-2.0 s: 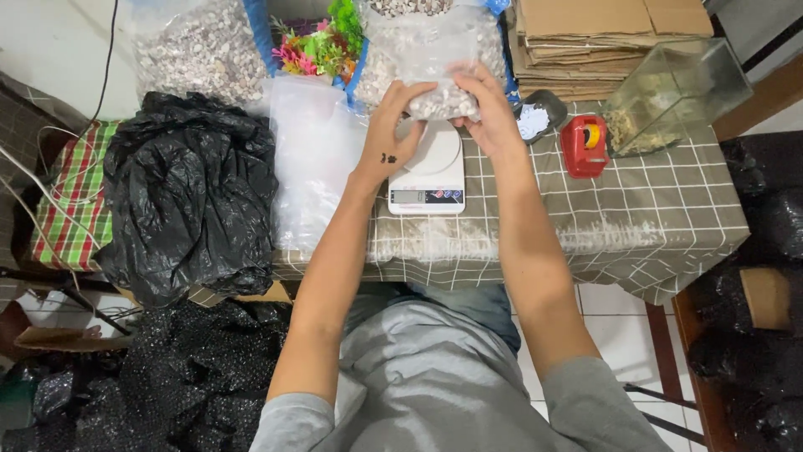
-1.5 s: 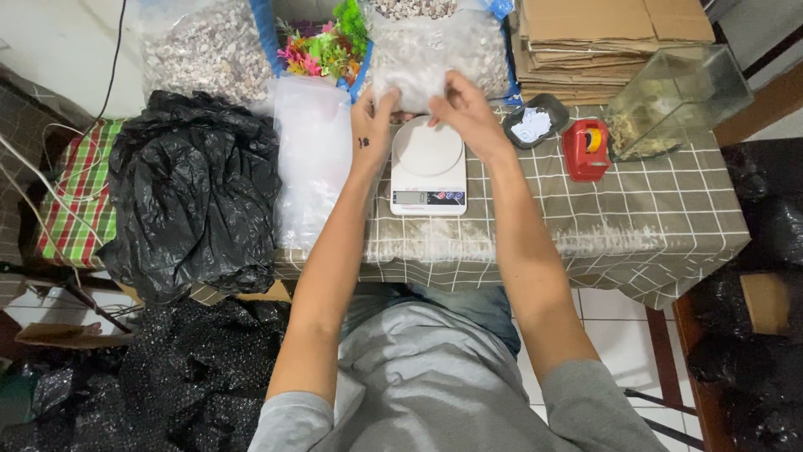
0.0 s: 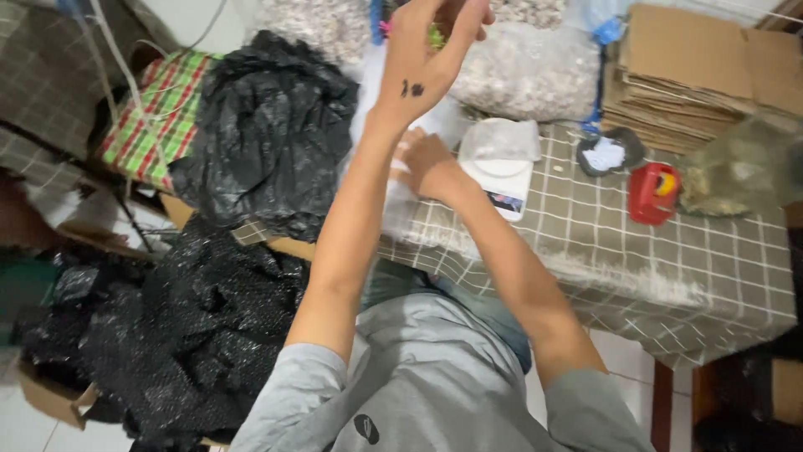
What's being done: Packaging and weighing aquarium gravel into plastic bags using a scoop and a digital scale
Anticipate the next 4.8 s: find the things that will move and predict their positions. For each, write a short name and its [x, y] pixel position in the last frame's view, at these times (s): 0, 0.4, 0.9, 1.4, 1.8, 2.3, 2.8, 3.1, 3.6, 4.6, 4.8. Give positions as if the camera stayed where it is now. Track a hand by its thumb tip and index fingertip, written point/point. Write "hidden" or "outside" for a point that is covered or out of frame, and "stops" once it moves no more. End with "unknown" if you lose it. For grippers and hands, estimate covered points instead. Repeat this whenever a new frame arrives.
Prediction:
black plastic carrier bag: hidden [307, 129] [292, 132] [384, 105] [491, 136] [512, 161] [525, 153] [533, 164] [489, 138] [491, 183] [501, 185]
left hand: [475, 12]/[492, 1] [300, 121]/[271, 93] [278, 129]/[278, 105] [330, 113]/[340, 82] [433, 106]/[426, 87] [455, 120]/[458, 114] [508, 177]/[511, 138] [486, 171]/[498, 161] [415, 119]/[415, 111] [473, 178]/[476, 165] [460, 168]/[473, 186]
right hand: [387, 169]/[388, 154] [342, 149]/[326, 125] [311, 128]/[299, 115] [459, 94]/[465, 76] [559, 158]/[615, 116] [580, 172]/[597, 152] [583, 150]/[556, 142] [577, 148]/[581, 142] [539, 155]/[563, 123] [496, 173]/[512, 151] [544, 161]/[551, 157]

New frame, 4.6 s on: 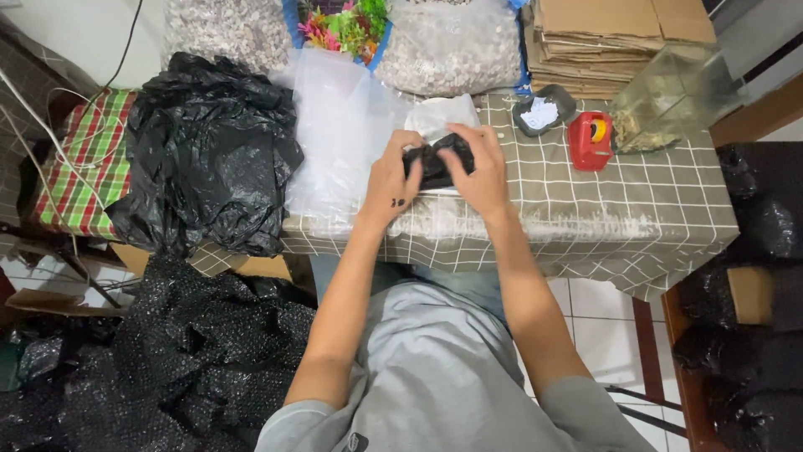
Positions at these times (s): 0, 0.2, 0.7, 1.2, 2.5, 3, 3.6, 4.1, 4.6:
small clear bag of gravel: [445, 113] [445, 113] [445, 113] [445, 113] hidden hidden [458, 110] [483, 102] [552, 66]
black plastic carrier bag: [438, 161] [448, 161] [433, 144] [425, 150] [436, 134] [428, 130] [393, 99] [412, 112] [457, 141]
left hand: [419, 159]/[418, 146] [405, 152]/[420, 167] [410, 157]/[404, 118] [373, 148]/[392, 117] [381, 143]/[388, 126] [386, 142]/[402, 139] [361, 137]/[347, 117] [384, 138]/[369, 111] [422, 137]/[430, 111]
right hand: [440, 150]/[450, 126] [482, 130]/[488, 125] [446, 147]/[451, 124] [450, 150]/[466, 119] [478, 132]/[503, 106] [449, 142]/[464, 104] [448, 111]/[462, 80] [478, 106]/[491, 98] [568, 76]/[600, 52]

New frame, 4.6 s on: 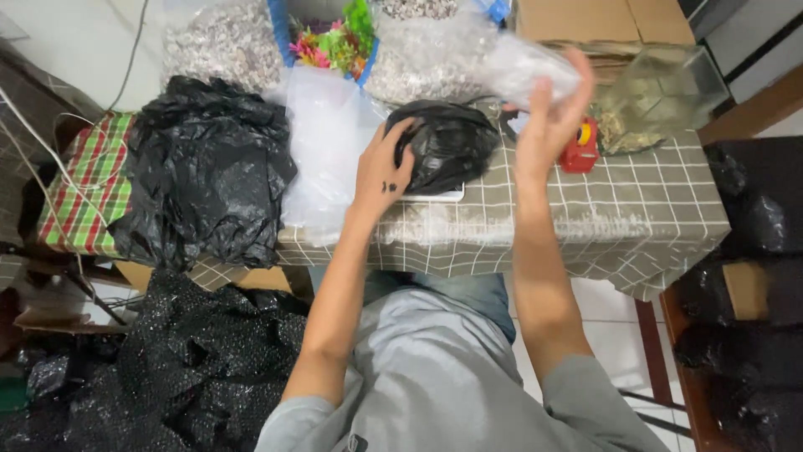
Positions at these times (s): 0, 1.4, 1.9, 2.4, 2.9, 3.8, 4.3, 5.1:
small clear bag of gravel: [528, 70] [435, 129] [436, 128] [422, 129] [425, 130] hidden hidden hidden
black plastic carrier bag: [443, 146] [437, 147] [457, 110] [445, 106] [454, 107] [453, 102] [430, 83] [466, 85]
left hand: [408, 144]/[416, 118] [423, 143]/[426, 116] [426, 142]/[429, 126] [422, 137]/[421, 122] [407, 147]/[420, 116] [435, 87]/[376, 23] [383, 41]/[381, 27] [445, 120]/[400, 81]
right hand: [543, 79]/[573, 55] [467, 125]/[479, 100] [505, 103]/[512, 51] [479, 72]/[493, 54] [451, 124]/[462, 98] [538, 83]/[528, 40] [466, 102]/[484, 83] [523, 81]/[524, 71]

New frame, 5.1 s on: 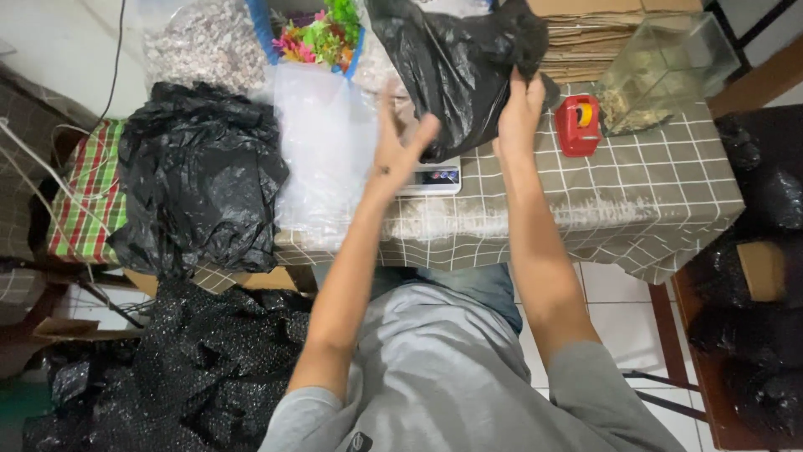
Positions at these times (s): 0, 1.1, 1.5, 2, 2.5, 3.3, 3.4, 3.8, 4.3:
black plastic carrier bag: [458, 75] [392, 84] [403, 98] [416, 114] [413, 119] [444, 73] [433, 70] [412, 75] [393, 80]
left hand: [433, 118]/[387, 78] [386, 116]/[413, 108] [391, 118]/[389, 102] [406, 120]/[389, 107] [389, 66]/[392, 52] [355, 99]/[355, 93] [413, 111]/[402, 109] [386, 116]/[396, 125] [392, 127]/[392, 110]
right hand: [517, 68]/[518, 57] [438, 72]/[454, 78] [463, 68]/[472, 57] [466, 110]/[465, 105] [467, 119]/[433, 110] [469, 102]/[484, 79] [464, 93]/[479, 71] [475, 98]/[480, 75] [431, 124]/[425, 96]

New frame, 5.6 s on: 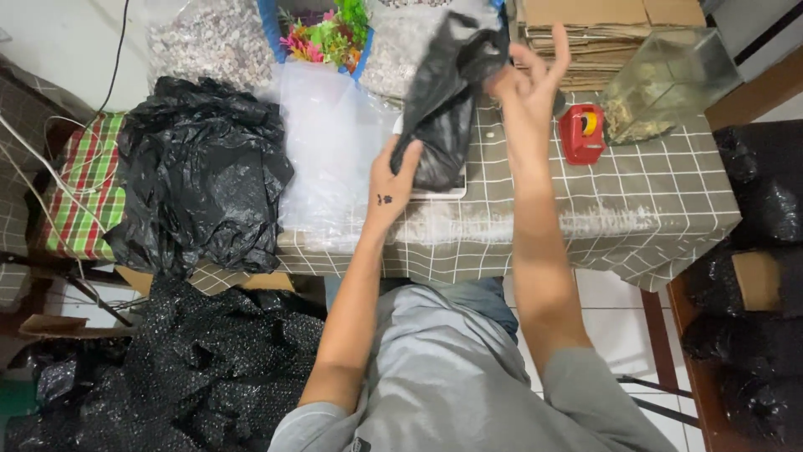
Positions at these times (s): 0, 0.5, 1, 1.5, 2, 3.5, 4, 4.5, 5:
black plastic carrier bag: [445, 110] [448, 96] [418, 83] [437, 112] [437, 104] [439, 126] [419, 113] [427, 118] [403, 115]
left hand: [417, 145]/[416, 149] [408, 137]/[415, 151] [386, 117]/[381, 121] [405, 142]/[416, 136] [391, 125]/[389, 121] [426, 136]/[423, 126] [397, 115]/[403, 122] [443, 138]/[427, 95] [406, 94]/[402, 89]
right hand: [489, 68]/[549, 29] [450, 111]/[460, 93] [412, 141]/[421, 119] [442, 148]/[438, 135] [444, 139]/[436, 138] [441, 131]/[465, 104] [441, 129]/[436, 130] [442, 139]/[430, 142] [451, 130]/[433, 110]

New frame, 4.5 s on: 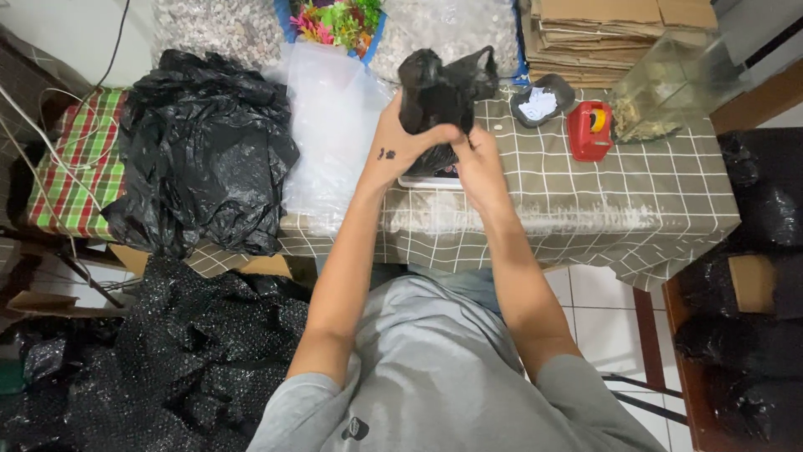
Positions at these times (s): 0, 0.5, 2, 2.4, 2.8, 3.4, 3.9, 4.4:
black plastic carrier bag: [439, 107] [415, 102] [445, 121] [457, 117] [467, 118] [452, 128] [449, 138] [450, 134]
left hand: [456, 126]/[441, 84] [422, 80]/[417, 76] [431, 96]/[423, 83] [437, 116]/[414, 116] [486, 174]/[486, 93] [454, 135]/[436, 102] [451, 134]/[429, 108] [440, 122]/[429, 109]
right hand: [452, 129]/[439, 132] [463, 120]/[445, 99] [489, 106]/[481, 80] [503, 96]/[491, 82] [514, 100]/[495, 90] [483, 132]/[477, 113] [464, 131]/[490, 122] [465, 120]/[469, 111]

